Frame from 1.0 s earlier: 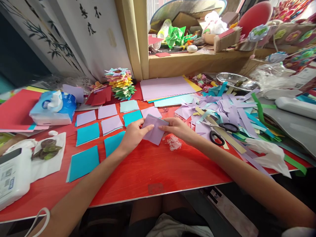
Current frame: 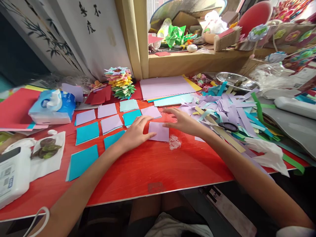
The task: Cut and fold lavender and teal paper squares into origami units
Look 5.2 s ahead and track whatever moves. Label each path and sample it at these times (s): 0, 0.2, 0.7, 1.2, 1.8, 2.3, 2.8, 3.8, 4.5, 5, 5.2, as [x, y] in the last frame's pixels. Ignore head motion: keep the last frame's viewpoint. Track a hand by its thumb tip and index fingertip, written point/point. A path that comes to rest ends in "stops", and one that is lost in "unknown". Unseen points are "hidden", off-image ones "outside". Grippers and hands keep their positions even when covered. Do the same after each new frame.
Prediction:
single lavender origami sheet: hidden hidden hidden [163, 122] [161, 129] [161, 129] [163, 130] [164, 134] [162, 135] [161, 131] [161, 131]
left hand: [156, 133]/[155, 119] [159, 143]/[158, 123] [158, 138]/[159, 130] [148, 126]/[159, 122] [153, 121]/[151, 121] [150, 128]/[156, 124] [153, 133]/[160, 129] [154, 135]/[160, 132] [158, 124]/[157, 127] [155, 122]/[155, 124] [157, 124]/[156, 124]
right hand: [164, 126]/[161, 112] [167, 144]/[160, 117] [167, 139]/[158, 121] [166, 114]/[160, 118] [162, 121]/[158, 120] [164, 119]/[160, 121] [164, 119]/[159, 123] [162, 123]/[157, 125] [160, 126]/[157, 119] [160, 124]/[157, 130] [161, 124]/[158, 129]

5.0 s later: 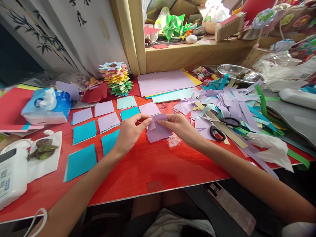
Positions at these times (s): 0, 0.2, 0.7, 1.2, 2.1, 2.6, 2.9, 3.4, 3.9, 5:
left hand: [152, 119]/[153, 121] [154, 121]/[154, 121] [155, 122]/[154, 122] [155, 122]/[153, 122] [152, 120]/[153, 123] [153, 120]/[152, 125] [153, 120]/[152, 127] [153, 120]/[150, 129] [155, 121]/[152, 129] [149, 118]/[153, 121]
right hand: [158, 121]/[155, 127] [158, 121]/[155, 127] [157, 122]/[155, 127] [155, 125]/[154, 128] [153, 129]/[154, 130] [153, 129]/[155, 132] [154, 129]/[156, 132] [154, 123]/[155, 127] [158, 119]/[156, 124] [160, 121]/[150, 115]

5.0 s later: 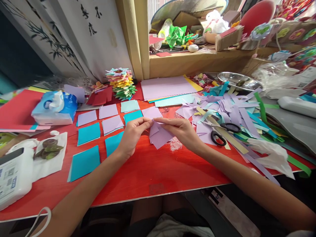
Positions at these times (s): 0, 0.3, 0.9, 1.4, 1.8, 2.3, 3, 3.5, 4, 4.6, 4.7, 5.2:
single lavender origami sheet: [160, 134] [160, 135] [159, 135] [159, 139] [160, 141] [160, 141] [162, 120] [162, 124] [161, 125] [161, 128] [160, 128] [156, 129]
left hand: [153, 121]/[157, 125] [153, 122]/[157, 126] [154, 122]/[154, 129] [157, 125]/[154, 133] [156, 125]/[153, 134] [157, 125]/[155, 134] [156, 122]/[154, 122] [159, 125]/[159, 126] [158, 124]/[159, 124] [155, 121]/[158, 125] [154, 120]/[158, 126] [150, 119]/[153, 127]
right hand: [163, 125]/[154, 119] [165, 126]/[154, 123] [161, 124]/[154, 122] [157, 128]/[169, 137] [156, 128]/[168, 137] [157, 130]/[172, 136] [162, 119]/[160, 122] [159, 125]/[159, 129] [166, 120]/[157, 115] [161, 120]/[157, 122] [162, 120]/[156, 121] [163, 126]/[151, 123]

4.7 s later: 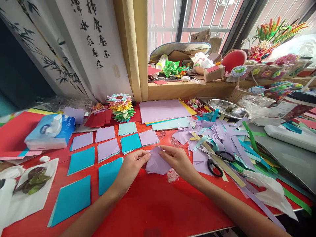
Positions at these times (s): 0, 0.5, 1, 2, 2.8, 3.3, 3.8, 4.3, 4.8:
single lavender origami sheet: [157, 160] [154, 161] [154, 164] [157, 166] [156, 167] [157, 169] [151, 160] [157, 151] [157, 157]
left hand: [152, 152]/[155, 157] [148, 150]/[150, 158] [150, 152]/[154, 154] [152, 156]/[156, 158] [152, 156]/[156, 158] [153, 157]/[153, 162] [144, 149]/[143, 156] [152, 154]/[152, 160] [155, 158]/[154, 162]
right hand: [160, 152]/[154, 150] [160, 158]/[148, 154] [156, 161]/[149, 160] [156, 158]/[152, 164] [155, 158]/[156, 169] [156, 160]/[160, 171] [159, 152]/[156, 160] [158, 155]/[157, 157] [157, 158]/[161, 163]

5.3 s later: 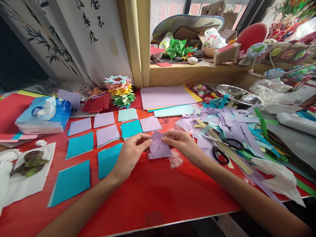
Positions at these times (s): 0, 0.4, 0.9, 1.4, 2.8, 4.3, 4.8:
single lavender origami sheet: [159, 144] [160, 146] [159, 148] [159, 143] [158, 143] [160, 142] [158, 138]
left hand: [154, 139]/[155, 138] [152, 139]/[157, 137] [155, 140]/[156, 139] [153, 140]/[156, 139] [157, 142]/[156, 139] [157, 144]/[157, 150] [152, 138]/[153, 137]
right hand: [161, 138]/[159, 140] [165, 136]/[158, 135] [161, 139]/[157, 134] [165, 139]/[157, 140] [162, 138]/[163, 141] [163, 137]/[163, 142] [164, 136]/[164, 134]

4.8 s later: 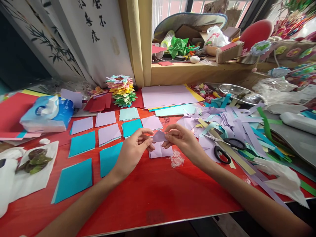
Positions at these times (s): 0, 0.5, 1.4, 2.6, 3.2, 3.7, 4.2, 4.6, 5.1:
single lavender origami sheet: [159, 137] [159, 139] [159, 140] [158, 145] [162, 145] [156, 144] [156, 145] [155, 143] [157, 147]
left hand: [154, 137]/[154, 136] [155, 140]/[156, 139] [157, 139]/[158, 141] [159, 141]/[158, 144] [158, 150]/[166, 138] [156, 140]/[156, 142] [157, 140]/[157, 144] [157, 139]/[157, 145] [158, 141]/[156, 147]
right hand: [165, 135]/[165, 133] [164, 137]/[163, 137] [163, 139]/[163, 140] [160, 144]/[161, 150] [161, 143]/[160, 153] [158, 147]/[151, 144] [159, 147]/[156, 153] [158, 146]/[158, 153] [159, 146]/[161, 156]

